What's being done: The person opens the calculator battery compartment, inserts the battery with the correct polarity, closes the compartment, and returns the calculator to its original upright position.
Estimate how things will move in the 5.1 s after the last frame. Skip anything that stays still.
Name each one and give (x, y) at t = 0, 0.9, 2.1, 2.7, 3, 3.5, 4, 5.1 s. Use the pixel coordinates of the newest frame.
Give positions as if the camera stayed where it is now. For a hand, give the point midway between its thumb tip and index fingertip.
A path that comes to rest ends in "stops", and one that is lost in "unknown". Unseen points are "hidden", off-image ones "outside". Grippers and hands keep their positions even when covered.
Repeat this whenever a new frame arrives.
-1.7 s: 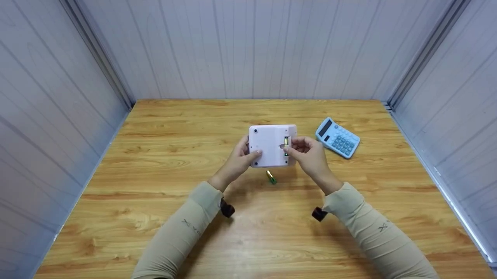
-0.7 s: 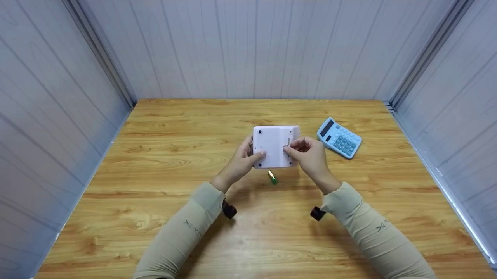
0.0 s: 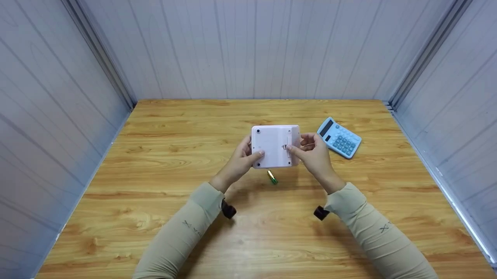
left hand: (261, 141) (262, 141) (265, 146) (268, 150) (272, 153) (272, 154) (270, 153) (254, 147)

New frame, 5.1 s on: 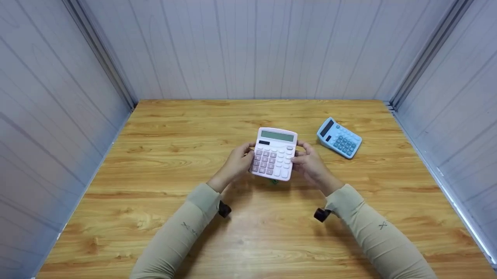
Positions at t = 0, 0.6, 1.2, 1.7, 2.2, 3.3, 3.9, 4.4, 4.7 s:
pink calculator: (273, 154) (262, 152) (253, 150) (244, 150) (235, 154) (232, 160) stops
left hand: (254, 147) (243, 147) (233, 146) (224, 144) (215, 149) (213, 157) (211, 151) (214, 140) (220, 135)
right hand: (289, 149) (278, 147) (269, 147) (259, 149) (249, 153) (247, 159) (252, 153) (263, 142) (272, 136)

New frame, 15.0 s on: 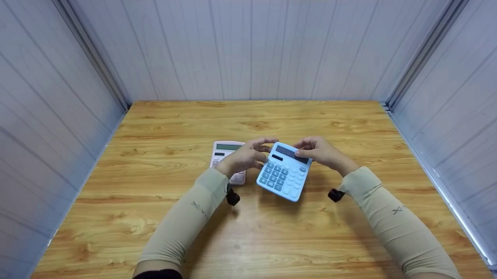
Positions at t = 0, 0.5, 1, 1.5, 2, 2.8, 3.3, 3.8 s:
blue calculator: (284, 171) (283, 171) (287, 163) (290, 157) (290, 155) (293, 153) (291, 151) hidden
left hand: (271, 149) (272, 149) (269, 146) (261, 147) (270, 156) (270, 154) (268, 149) unknown
right hand: (291, 150) (292, 152) (299, 147) (303, 144) (303, 143) stops

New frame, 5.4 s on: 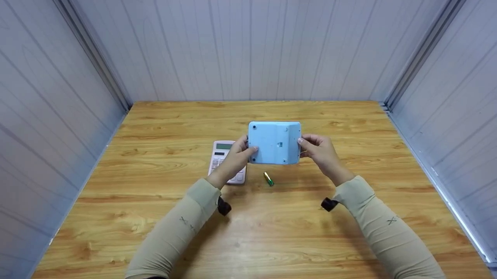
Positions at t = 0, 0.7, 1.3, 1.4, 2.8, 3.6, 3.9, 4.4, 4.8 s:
right hand: (294, 139) (294, 135) (287, 137) (286, 137) (286, 140) stops

